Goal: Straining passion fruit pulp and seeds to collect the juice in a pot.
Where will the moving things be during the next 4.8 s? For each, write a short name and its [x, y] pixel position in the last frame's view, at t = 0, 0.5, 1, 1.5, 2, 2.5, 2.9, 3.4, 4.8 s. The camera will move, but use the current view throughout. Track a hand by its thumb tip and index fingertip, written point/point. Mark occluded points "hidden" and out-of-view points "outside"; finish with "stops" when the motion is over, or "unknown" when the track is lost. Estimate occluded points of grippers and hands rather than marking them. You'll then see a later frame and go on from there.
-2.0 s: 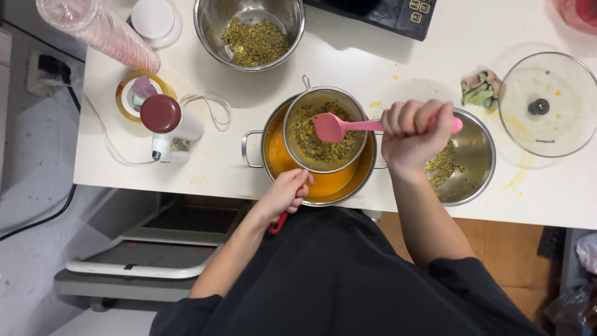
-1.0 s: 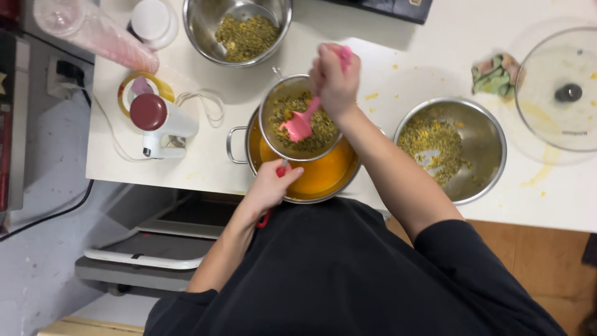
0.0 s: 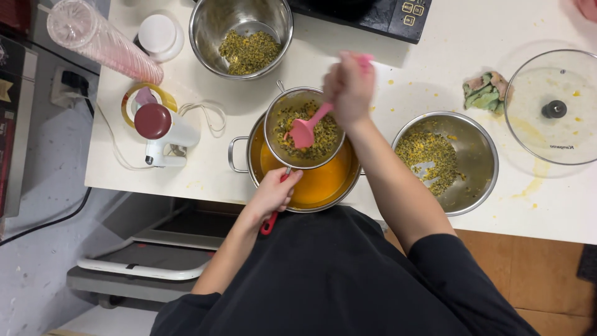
metal mesh strainer with red handle: [305, 130] [307, 132] [311, 132] [314, 137] [316, 137] stops
pink silicone spatula: [327, 105] [362, 133] [365, 132] [333, 125] [345, 125] [340, 123] [337, 127] [331, 123] [332, 126]
left hand: [300, 172]/[294, 183] [304, 175]/[295, 185] [302, 164]/[297, 181] [304, 168]/[303, 184] [305, 167]/[305, 183] stops
right hand: [346, 54]/[349, 79] [386, 136]/[382, 148] [406, 108]/[400, 131] [351, 110]/[349, 129] [365, 93]/[366, 115] [358, 96]/[358, 114] [360, 103]/[361, 120] [343, 103]/[346, 122] [359, 102]/[358, 115]

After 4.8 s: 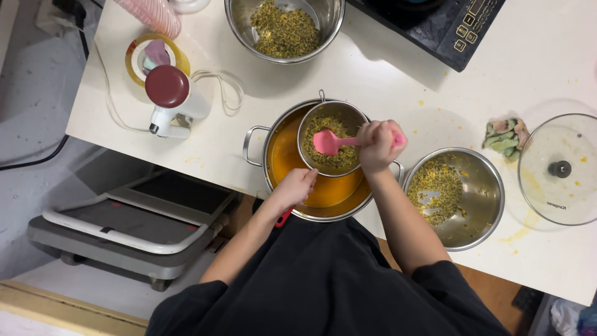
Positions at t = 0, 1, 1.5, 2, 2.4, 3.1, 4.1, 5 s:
pink silicone spatula: [356, 141] [373, 123] [365, 139] [354, 135] [350, 135] [371, 126] [371, 125] [368, 138]
right hand: [392, 124]/[386, 137] [404, 99]/[400, 119] [404, 118]/[398, 138] [379, 112]/[376, 130] [378, 111]/[378, 131] [407, 103]/[401, 125] [392, 97]/[385, 116] [375, 120]/[373, 141]

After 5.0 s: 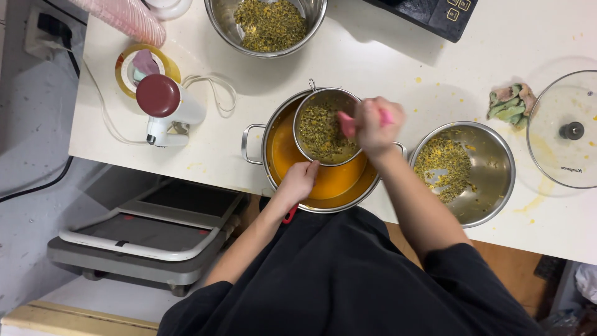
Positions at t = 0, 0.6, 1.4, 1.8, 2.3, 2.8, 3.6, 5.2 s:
metal mesh strainer with red handle: [330, 128] [333, 126] [331, 120] [332, 124] [332, 126] [331, 125] [334, 123] [360, 109]
pink silicone spatula: [363, 121] [367, 113] [366, 101] [387, 109] [354, 120] [357, 125] [360, 133] hidden
left hand: [318, 161]/[313, 180] [318, 158]/[314, 176] [317, 155]/[314, 173] [318, 156]/[314, 175] [318, 158]/[314, 176] [318, 158]/[314, 178] [320, 158]/[315, 177] [311, 159]/[288, 178]
right hand: [368, 102]/[369, 124] [404, 75]/[401, 97] [381, 63]/[381, 86] [411, 85]/[406, 111] [381, 101]/[379, 116] [388, 103]/[385, 120] [383, 115]/[381, 135] unknown

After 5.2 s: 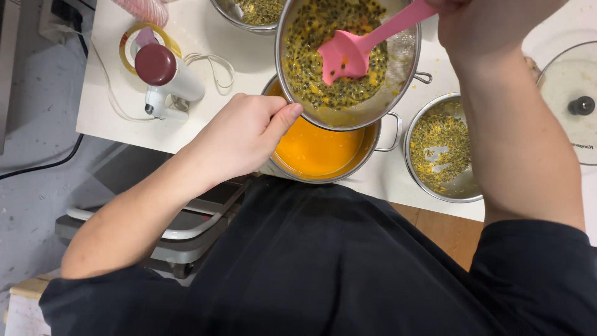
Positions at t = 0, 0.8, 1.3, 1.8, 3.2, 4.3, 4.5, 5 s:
metal mesh strainer with red handle: [347, 56] [346, 58] [341, 54] [319, 102] [327, 98] [290, 105] [301, 111] [323, 100]
pink silicone spatula: hidden [387, 30] [383, 25] [392, 93] [380, 127] [399, 162] [405, 148] [371, 147]
left hand: [300, 108]/[279, 133] [299, 112]/[280, 134] [294, 112]/[276, 133] [298, 140]/[292, 160] [307, 134]/[301, 154] [277, 143]/[271, 161] [279, 150]/[273, 170] [292, 140]/[282, 161]

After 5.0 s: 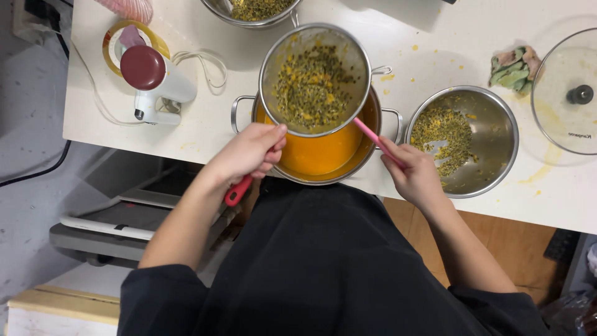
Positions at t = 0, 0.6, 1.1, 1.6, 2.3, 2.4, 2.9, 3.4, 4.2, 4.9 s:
metal mesh strainer with red handle: [314, 82] [325, 50] [321, 71] [319, 72] [330, 84] [334, 83] [340, 69] [323, 67] [317, 62] [323, 63]
pink silicone spatula: [366, 131] [379, 124] [390, 117] [379, 126] [396, 111] [398, 112] [374, 130] [374, 126] [357, 132] [360, 130]
left hand: [284, 126]/[274, 148] [289, 96]/[274, 123] [290, 111]/[276, 134] [290, 111]/[277, 134] [295, 119]/[280, 140] [297, 118]/[281, 138] [304, 106]/[286, 128] [291, 105]/[276, 128] [290, 102]/[279, 125] [295, 104]/[283, 126]
right hand: [383, 158]/[379, 138] [404, 155]/[397, 138] [407, 151]/[406, 130] [397, 159]/[395, 139] [409, 136]/[410, 116] [406, 133]/[406, 113] [389, 146]/[382, 129] [396, 149]/[392, 131] [383, 159]/[377, 139] [378, 153]/[372, 135]

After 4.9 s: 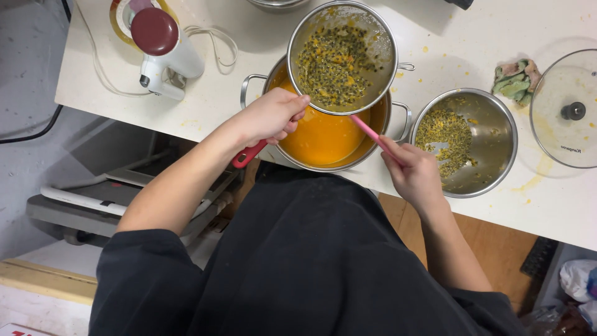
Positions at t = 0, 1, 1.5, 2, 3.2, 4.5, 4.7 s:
metal mesh strainer with red handle: [341, 60] [335, 79] [334, 77] [316, 73] [325, 78] [337, 55] [342, 59]
pink silicone spatula: [368, 131] [383, 122] [385, 121] [397, 137] [393, 82] [386, 75] [386, 75]
left hand: [308, 97]/[293, 118] [303, 112]/[289, 130] [304, 112]/[289, 131] [292, 111]/[284, 133] [302, 120]/[294, 141] [306, 99]/[296, 116] [308, 100]/[297, 116]
right hand: [383, 155]/[379, 137] [393, 146]/[396, 129] [396, 151]/[395, 135] [419, 173]/[420, 158] [427, 94]/[461, 98] [421, 85]/[441, 92] [417, 81]/[443, 82]

